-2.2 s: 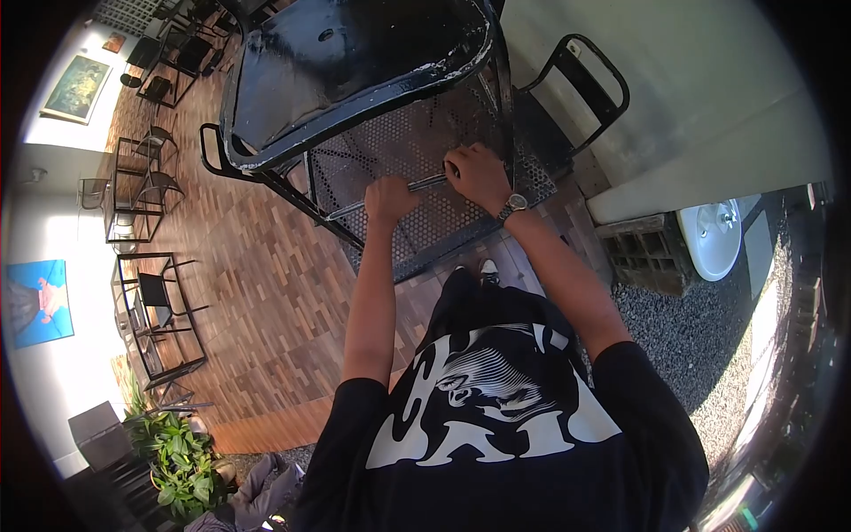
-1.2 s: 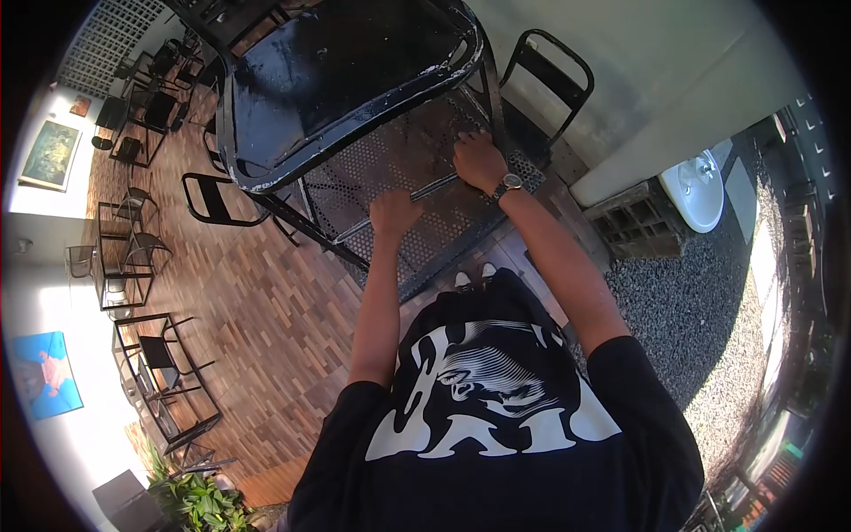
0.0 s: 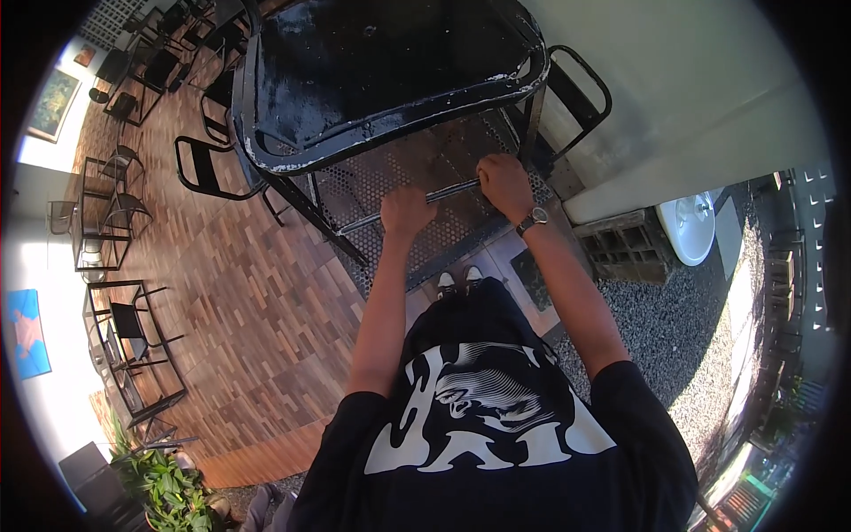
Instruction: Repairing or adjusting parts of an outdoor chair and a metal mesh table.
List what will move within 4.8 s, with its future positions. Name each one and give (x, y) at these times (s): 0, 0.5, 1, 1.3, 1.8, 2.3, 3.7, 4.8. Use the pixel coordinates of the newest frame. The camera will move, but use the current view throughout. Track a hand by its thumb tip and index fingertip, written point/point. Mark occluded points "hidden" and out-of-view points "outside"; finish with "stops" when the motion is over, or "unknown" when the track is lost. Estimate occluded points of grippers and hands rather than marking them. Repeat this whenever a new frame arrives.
dark checked cloth: (484, 181) (480, 182) (485, 190) (525, 163) (516, 107) (495, 110) (502, 218) (468, 251)
left hand: (433, 203)/(416, 201) (435, 205)/(416, 203) (434, 203)/(414, 201) (440, 199)/(421, 188) (482, 122)/(487, 111) (452, 119)/(475, 104) (493, 214)/(482, 204) (445, 231)/(446, 226)
right hand: (480, 170)/(482, 171) (475, 167)/(479, 170) (482, 167)/(478, 172) (542, 141)/(527, 135) (508, 103)/(541, 79) (502, 107)/(514, 84) (504, 208)/(497, 203) (450, 223)/(458, 220)

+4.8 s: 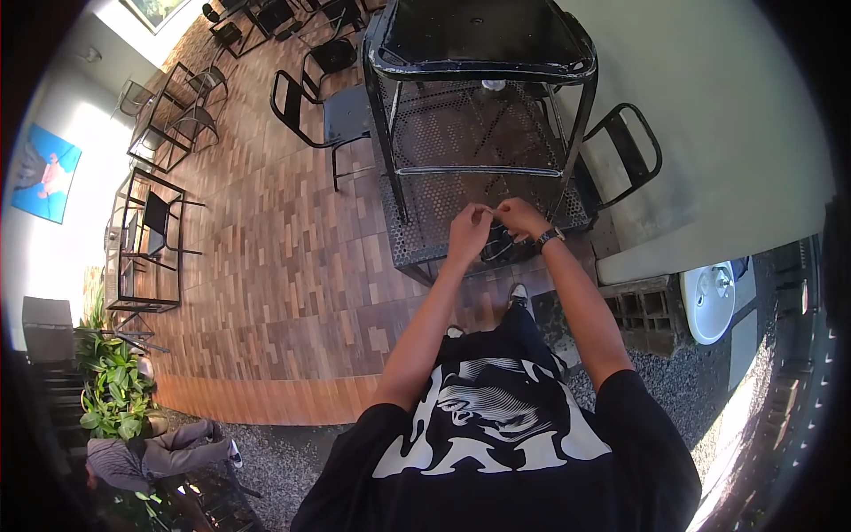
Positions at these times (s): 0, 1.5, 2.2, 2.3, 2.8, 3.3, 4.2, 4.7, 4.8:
black metal chair: (479, 37) (479, 37) (479, 37) (479, 37) (469, 48) (471, 49) (378, 112) (226, 183) (216, 186)
dark checked cloth: (499, 242) (487, 211) stops
left hand: (486, 210)/(487, 209) (526, 12)/(511, 11) (500, 7)/(485, 8) (486, 6)/(468, 2) (409, 14)/(360, 20) (403, 12)/(369, 21) (312, 40)/(285, 53) (193, 120)/(191, 125) (179, 133)/(180, 140)
right hand: (491, 212)/(499, 215) (530, 19)/(534, 26) (525, 8)/(527, 9) (528, 10)/(533, 10) (523, 12)/(549, 24) (534, 9)/(560, 29) (501, 9)/(552, 21) (300, 45)/(345, 42) (276, 70)/(334, 44)

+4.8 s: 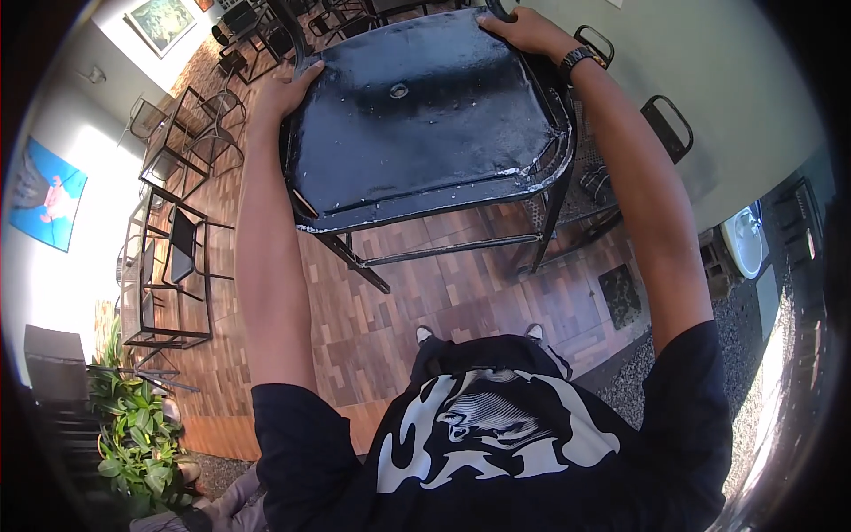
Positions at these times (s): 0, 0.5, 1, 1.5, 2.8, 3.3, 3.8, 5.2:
black metal chair: (415, 112) (354, 216) (396, 239) (429, 226) (452, 224) (448, 221) (446, 229) (459, 180)
left hand: (322, 66)/(294, 89) (282, 203)/(274, 211) (374, 272)/(373, 283) (437, 266)/(454, 279) (459, 258)/(475, 257) (454, 251)/(468, 250) (451, 259)/(462, 262) (501, 225)/(506, 233)
right hand: (472, 24)/(503, 21) (372, 135)/(400, 116) (368, 179)/(375, 154) (395, 189)/(406, 179) (410, 207)/(410, 194) (427, 216)/(411, 196) (440, 212)/(418, 197) (576, 188)/(588, 175)

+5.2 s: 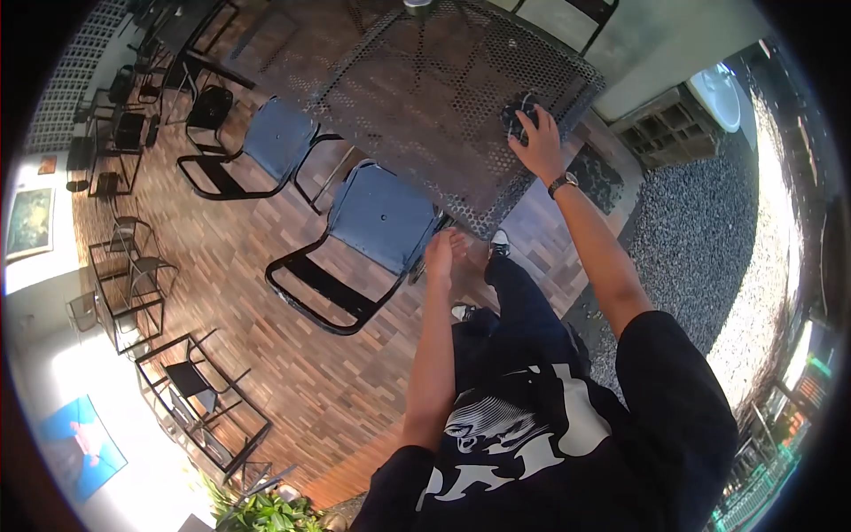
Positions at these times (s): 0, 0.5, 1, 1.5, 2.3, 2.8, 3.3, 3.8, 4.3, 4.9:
dark checked cloth: (523, 117) (533, 138) (537, 116) (560, 123) (572, 114) (588, 98) (595, 87) (583, 108) (562, 136) (541, 157)
left hand: (445, 231)/(455, 231) (509, 165)/(507, 169) (536, 123)/(531, 130) (543, 134)/(545, 116) (549, 136)/(554, 106) (567, 106)/(573, 87) (575, 88)/(581, 72) (565, 111)/(572, 95) (538, 144)/(546, 122) (515, 180)/(522, 153)
right hand: (510, 137)/(518, 112) (526, 135)/(534, 137) (537, 115)/(548, 105) (528, 134)/(540, 114) (532, 116)/(546, 100) (551, 95)/(566, 80) (558, 80)/(574, 66) (549, 103)/(565, 86) (523, 132)/(541, 113) (504, 158)/(520, 138)

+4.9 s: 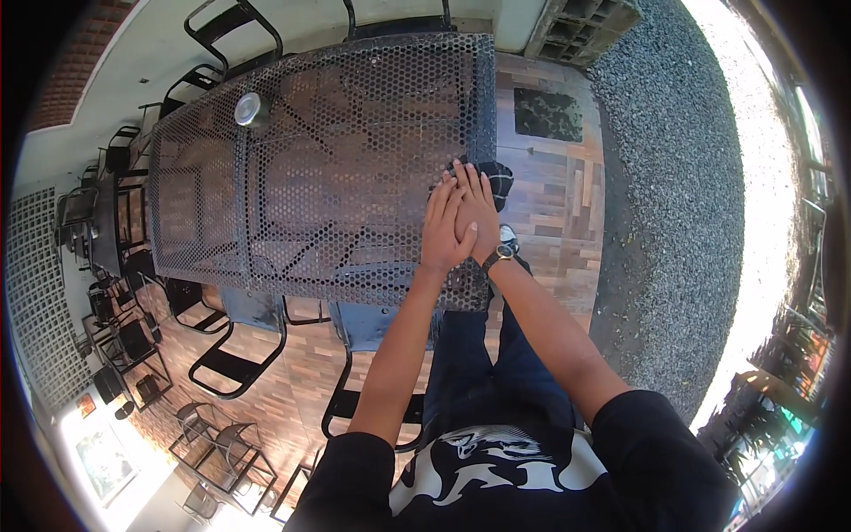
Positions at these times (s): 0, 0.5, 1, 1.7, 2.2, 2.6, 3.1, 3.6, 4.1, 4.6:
dark checked cloth: (484, 185) (486, 207) (481, 194) (477, 210) (474, 232) (475, 244) (474, 255) (473, 258) (469, 265) (473, 259)
left hand: (474, 223)/(462, 189) (472, 244)/(463, 207) (469, 237)/(452, 203) (434, 228)/(429, 203) (423, 248)/(412, 221) (421, 260)/(415, 230) (425, 259)/(415, 227) stops
right hand: (449, 202)/(450, 169) (451, 221)/(452, 189) (447, 208)/(447, 176) (449, 214)/(458, 186) (448, 251)/(449, 223) (452, 261)/(464, 226) (457, 269)/(465, 240) (456, 267)/(466, 238) (448, 279)/(456, 251) (450, 273)/(454, 246)

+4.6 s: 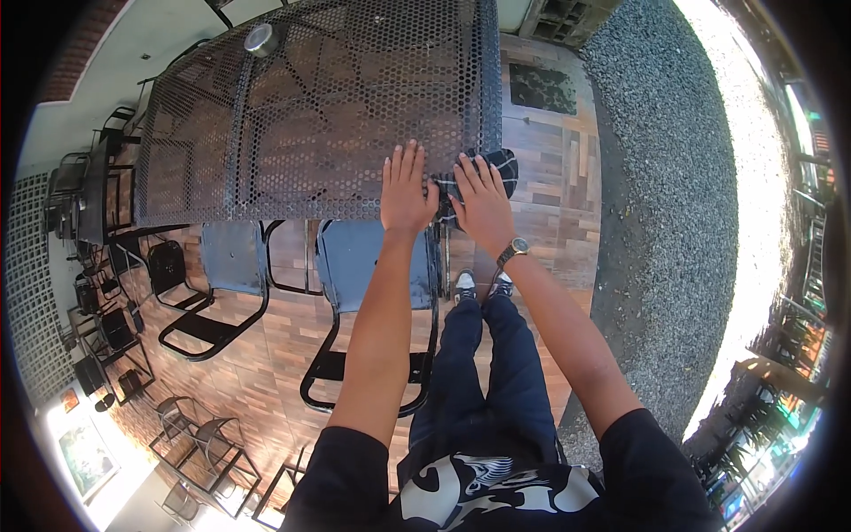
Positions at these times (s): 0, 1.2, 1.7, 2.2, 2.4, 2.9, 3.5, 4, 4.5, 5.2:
dark checked cloth: (479, 181) (471, 99) (466, 56) (467, 21) (472, 14) (472, 4) (465, 8) (465, 4) (471, 2) outside
left hand: (429, 180)/(419, 146) (450, 104)/(455, 107) (442, 40)/(471, 57) (445, 36)/(429, 22) (447, 40)/(432, 21) (447, 39)/(432, 20) (439, 17)/outside (438, 19)/(428, 1) unknown
right hand: (453, 197)/(458, 166) (496, 68)/(478, 74) (457, 56)/(469, 66) (473, 30)/(479, 10) (476, 23)/(472, 0) (476, 15)/outside (472, 16)/outside (470, 14)/outside (474, 12)/outside (475, 5)/outside

